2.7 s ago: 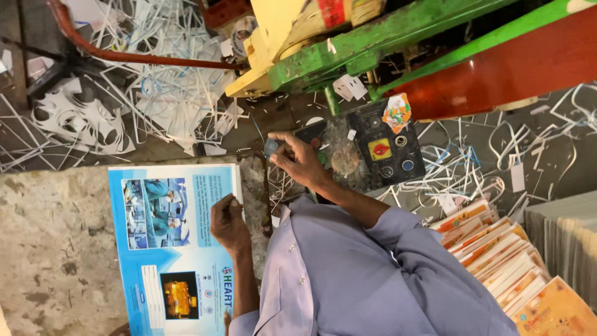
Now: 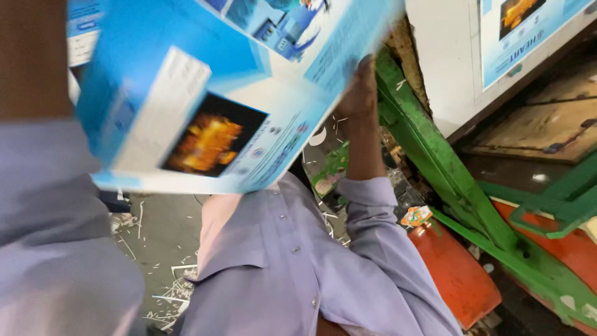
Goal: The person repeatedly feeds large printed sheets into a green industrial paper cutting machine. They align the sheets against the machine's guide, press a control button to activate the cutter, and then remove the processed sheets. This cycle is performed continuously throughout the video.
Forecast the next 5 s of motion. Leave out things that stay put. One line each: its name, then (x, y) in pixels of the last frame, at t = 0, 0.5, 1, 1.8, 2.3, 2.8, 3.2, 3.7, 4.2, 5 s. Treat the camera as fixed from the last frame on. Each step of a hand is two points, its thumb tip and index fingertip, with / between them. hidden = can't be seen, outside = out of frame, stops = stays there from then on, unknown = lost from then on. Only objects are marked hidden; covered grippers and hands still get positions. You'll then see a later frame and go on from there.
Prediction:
blue printed hospital folder sheet: (238, 70) (167, 64) (166, 52) (151, 57) (151, 57) (151, 57) (151, 57) hidden hidden hidden
blue printed hospital folder sheet: (522, 28) (522, 28) hidden hidden hidden (457, 17) (364, 10) (163, 55) (150, 58) (170, 60)
right hand: (371, 57)/(364, 41) (225, 128)/(222, 131) (218, 125)/(215, 139) (336, 146)/(333, 139) (497, 146)/(504, 142) (441, 23)/(468, 19) (351, 110)/(370, 112) (301, 96)/(326, 84) (291, 105)/(301, 90) (297, 111)/(315, 96)

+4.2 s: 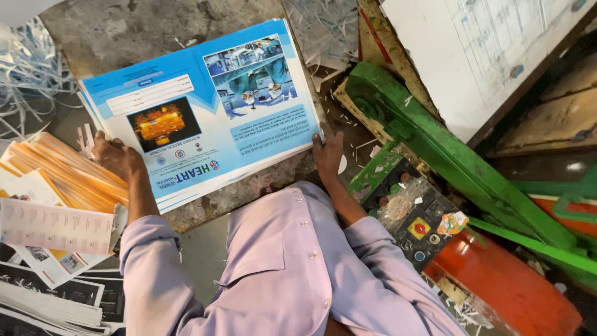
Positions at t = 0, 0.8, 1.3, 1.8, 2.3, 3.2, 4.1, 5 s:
left hand: (107, 137)/(99, 123) (183, 121)/(166, 112) (306, 159)/(311, 155) (304, 147)/(306, 142) (336, 130)/(336, 126) (260, 102)/(255, 100) (271, 102)/(265, 99) (263, 100)/(256, 100)
right hand: (314, 134)/(322, 120) (321, 138)/(335, 123) (360, 147)/(369, 136) (406, 159)/(417, 154) (523, 67)/(516, 70) (348, 161)/(353, 150) (353, 158)/(357, 151) (353, 160)/(354, 154)

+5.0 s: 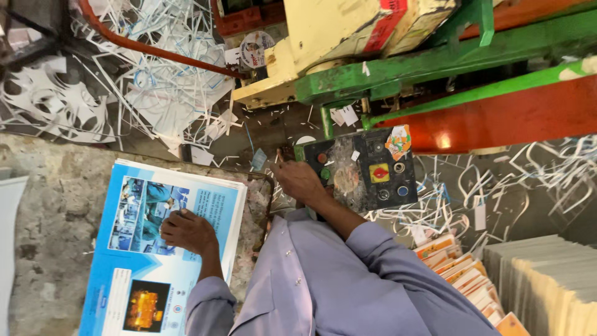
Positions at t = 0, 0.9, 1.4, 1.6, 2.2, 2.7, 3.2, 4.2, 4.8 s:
blue printed hospital folder sheet: hidden hidden hidden (214, 51) (150, 248) (153, 262) (160, 262) stops
left hand: (182, 210)/(178, 216) (209, 190)/(201, 188) (240, 118)/(232, 113) (220, 110)/(212, 108) (148, 330)/(141, 333) outside outside (171, 239)/(156, 240) (197, 193)/(188, 189)
right hand: (281, 175)/(277, 169) (347, 77)/(348, 68) unknown

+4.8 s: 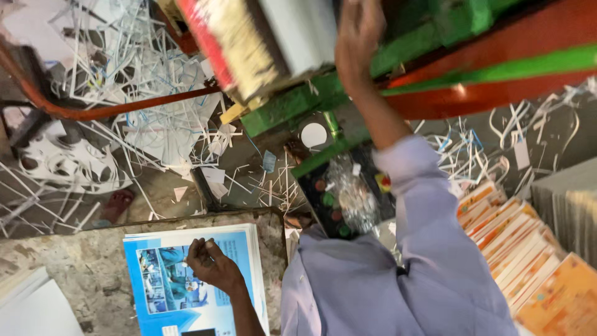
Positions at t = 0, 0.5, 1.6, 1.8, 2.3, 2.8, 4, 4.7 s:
left hand: (210, 243)/(200, 240) (233, 168)/(223, 158) outside outside outside (218, 270)/(212, 269) (225, 242)/(217, 241) (235, 272)/(233, 271)

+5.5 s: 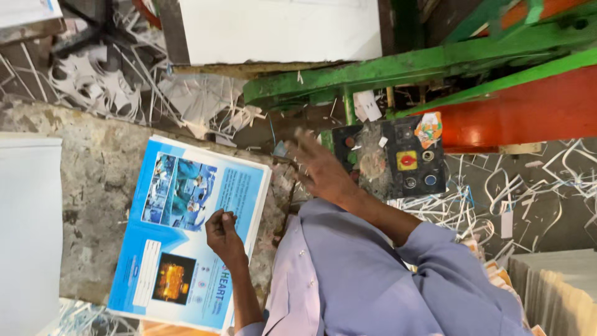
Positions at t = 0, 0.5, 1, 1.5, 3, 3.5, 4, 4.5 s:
blue printed hospital folder sheet: hidden hidden hidden hidden (267, 20) (209, 165) (179, 248) (179, 237)
left hand: (225, 215)/(223, 211) (251, 203)/(247, 195) (261, 202)/(257, 192) (258, 194)/(256, 185) (269, 118)/(257, 113) (182, 235)/(173, 234) (151, 316)/(143, 315) (147, 314)/(147, 319)
right hand: (297, 181)/(287, 151) (308, 201)/(294, 183) (305, 192)/(293, 179) (332, 122)/(333, 105) (272, 4)/outside (303, 133)/(307, 128) (263, 180)/(262, 158) (256, 178)/(252, 158)

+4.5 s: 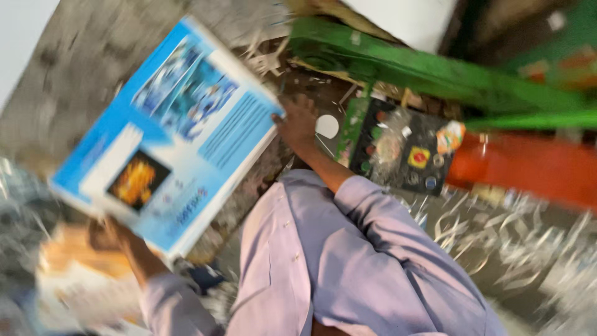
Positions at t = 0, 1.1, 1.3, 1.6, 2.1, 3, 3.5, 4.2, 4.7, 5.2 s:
blue printed hospital folder sheet: (168, 140) (233, 168) hidden hidden hidden hidden hidden hidden hidden hidden
left hand: (97, 207)/(95, 212) (140, 188)/(134, 186) (141, 221)/(136, 216) (151, 299)/(162, 294) (140, 284)/(150, 269) (119, 251)/(117, 251) (123, 228)/(118, 236) (120, 188)/(125, 180) (143, 197)/(145, 194) (131, 220)/(117, 207)
right hand: (273, 115)/(279, 94) (257, 80)/(265, 76) (258, 78)/(263, 76) (271, 60)/(269, 62) (285, 82)/(289, 91) (298, 87)/(299, 87) (301, 87)/(304, 93) (299, 84)/(301, 89) (254, 6)/outside outside

